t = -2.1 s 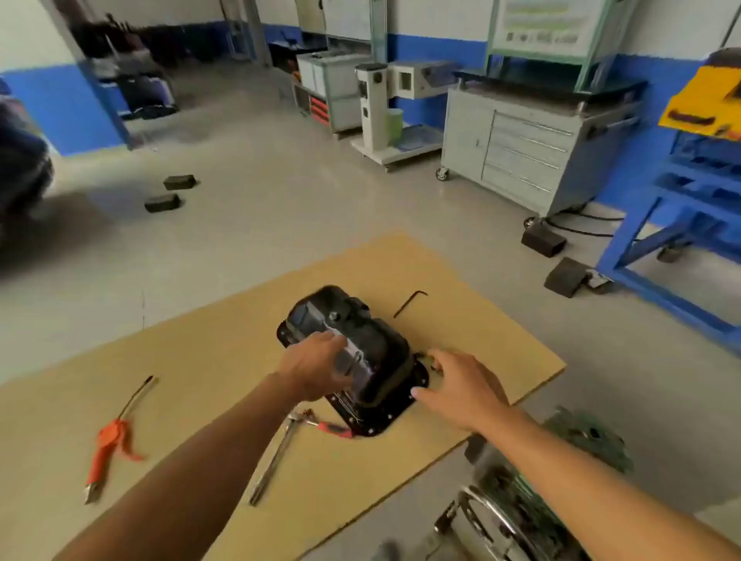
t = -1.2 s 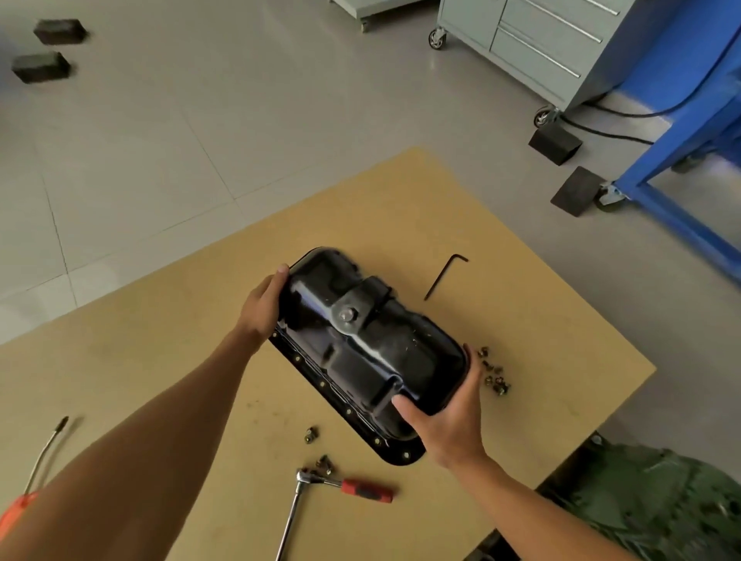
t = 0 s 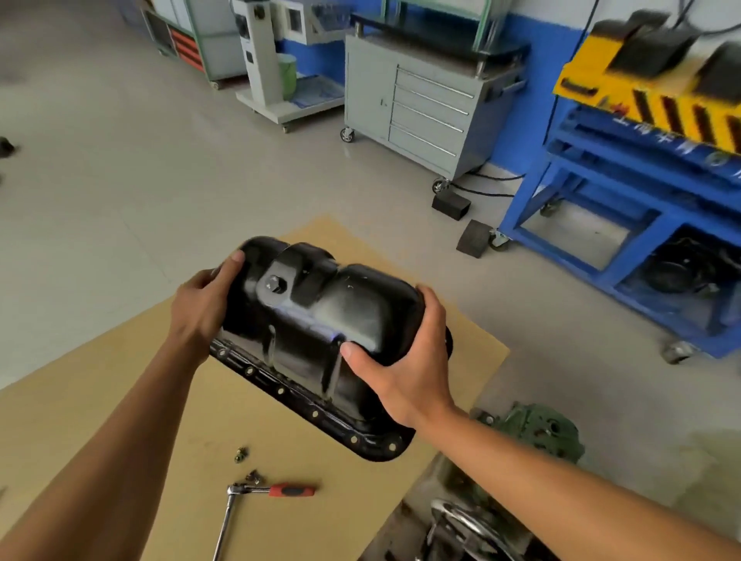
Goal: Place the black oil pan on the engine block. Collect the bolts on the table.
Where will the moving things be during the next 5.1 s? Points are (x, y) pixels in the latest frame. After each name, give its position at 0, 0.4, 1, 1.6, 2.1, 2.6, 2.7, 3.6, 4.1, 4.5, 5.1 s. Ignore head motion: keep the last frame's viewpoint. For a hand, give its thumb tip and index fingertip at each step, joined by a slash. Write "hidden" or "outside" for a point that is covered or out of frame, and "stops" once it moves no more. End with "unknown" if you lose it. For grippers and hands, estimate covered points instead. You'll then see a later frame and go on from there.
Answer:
black oil pan: (328, 341) (727, 416) outside outside outside outside outside outside outside outside hidden
left hand: (241, 252)/(241, 272) (733, 269)/(585, 281) outside outside outside outside outside outside outside outside (270, 479)/(223, 441)
right hand: (345, 347)/(410, 285) outside unknown

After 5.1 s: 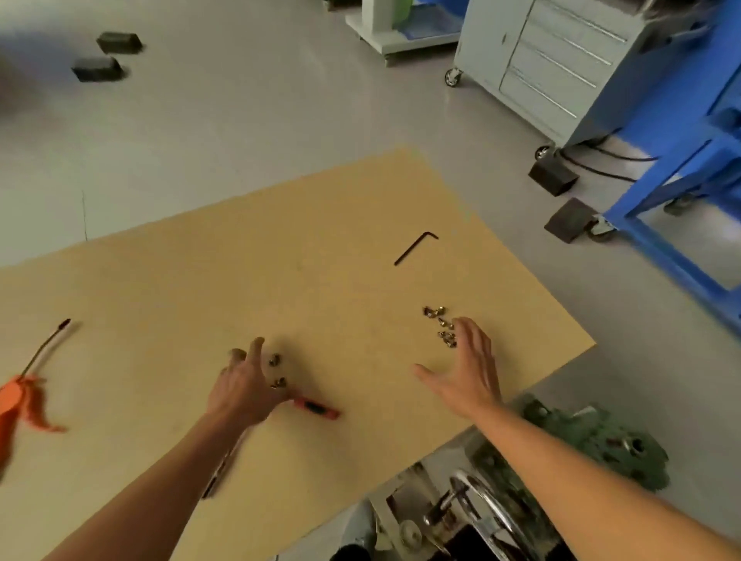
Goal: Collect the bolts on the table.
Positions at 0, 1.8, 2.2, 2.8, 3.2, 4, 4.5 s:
bunch of small bolts: (441, 325) (276, 376) (210, 400) (200, 396) (222, 381) (333, 354) (359, 367)
small metal bolt: hidden (419, 325) (419, 325) (419, 325) (419, 325) (419, 325) (390, 324)
left hand: (297, 391)/(262, 342) (258, 346)/(270, 348) (193, 374)/(201, 377) (185, 366)/(189, 370) (207, 352)/(209, 359) (325, 323)/(329, 332) (354, 337)/(361, 347)
right hand: (414, 364)/(455, 318) (272, 316)/(281, 330) (244, 371)/(244, 342) (217, 344)/(233, 345) (268, 332)/(275, 339) (419, 304)/(433, 301) (392, 330)/(388, 330)

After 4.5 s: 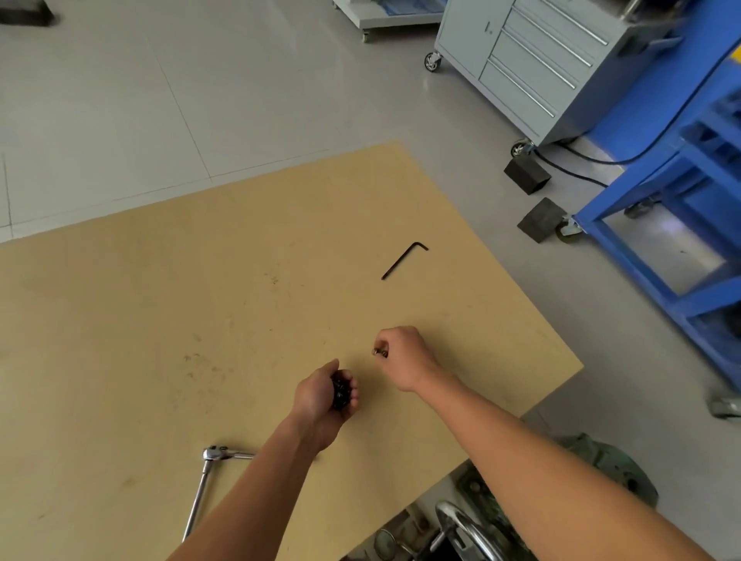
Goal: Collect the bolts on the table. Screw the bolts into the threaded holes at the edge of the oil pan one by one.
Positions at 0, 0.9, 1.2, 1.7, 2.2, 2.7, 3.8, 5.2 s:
bunch of small bolts: (340, 391) outside hidden hidden hidden hidden hidden hidden
small metal bolt: (379, 350) hidden hidden hidden hidden outside outside outside
left hand: (338, 366)/(348, 380) outside unknown
right hand: (379, 354)/(375, 354) outside unknown

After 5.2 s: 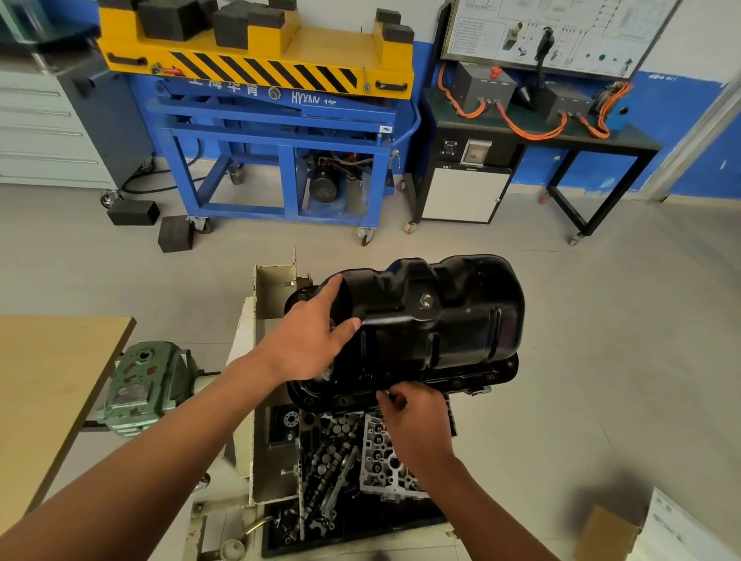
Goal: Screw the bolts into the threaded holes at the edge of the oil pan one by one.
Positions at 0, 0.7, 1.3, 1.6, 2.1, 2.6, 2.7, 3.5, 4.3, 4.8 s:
left hand: (357, 317)/(346, 269) (357, 317)/(348, 269) (357, 317)/(348, 270) (357, 317)/(349, 270) (358, 317)/(350, 270) (358, 317)/(352, 270) (357, 316)/(350, 269) (357, 317)/(349, 269) (312, 338)/(316, 370) (307, 370)/(320, 429)
right hand: (379, 391)/(385, 408) (378, 389)/(388, 411) (380, 391)/(389, 411) (374, 391)/(389, 409) (370, 390)/(391, 410) (375, 393)/(388, 409) (380, 392)/(387, 408) (373, 387)/(387, 400) (351, 392)/(358, 411) (313, 413)/(297, 399)

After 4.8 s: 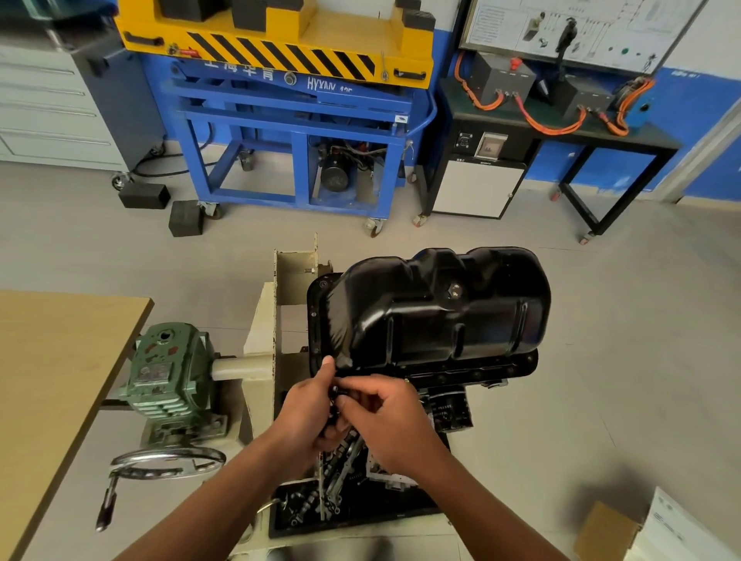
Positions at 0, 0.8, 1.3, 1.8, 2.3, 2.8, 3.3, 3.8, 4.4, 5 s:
small metal bolt: hidden hidden (378, 384) (367, 387) stops
left hand: (332, 356)/(347, 413) (350, 376)/(357, 415) (317, 362)/(328, 369) (312, 357)/(326, 369) (309, 353)/(314, 379) stops
right hand: (340, 397)/(325, 383) (343, 404)/(342, 405) (377, 391)/(376, 375) (366, 392)/(366, 383) (365, 391)/(364, 384) (364, 391)/(365, 388) (365, 392)/(364, 388) (365, 389)/(364, 384) (361, 387)/(364, 384) (357, 386)/(362, 377)

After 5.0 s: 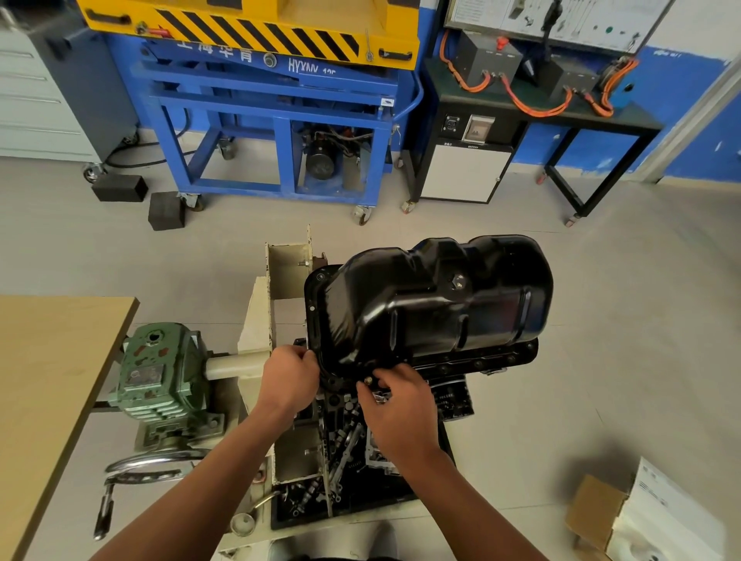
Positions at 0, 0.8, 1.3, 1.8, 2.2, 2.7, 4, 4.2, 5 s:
left hand: (308, 352)/(318, 375) (308, 351)/(318, 372) (307, 352)/(317, 375) (299, 336)/(319, 336) (309, 336)/(334, 337) (317, 367)/(323, 402) (301, 354)/(307, 380) (313, 356)/(322, 372) (319, 365)/(320, 381)
right hand: (360, 381)/(364, 372) (351, 379)/(370, 390) (354, 373)/(370, 390) (348, 371)/(360, 394) (312, 372)/(301, 364) (309, 401)/(313, 411) (336, 381)/(333, 372) (333, 379)/(331, 369) (325, 377)/(330, 379)

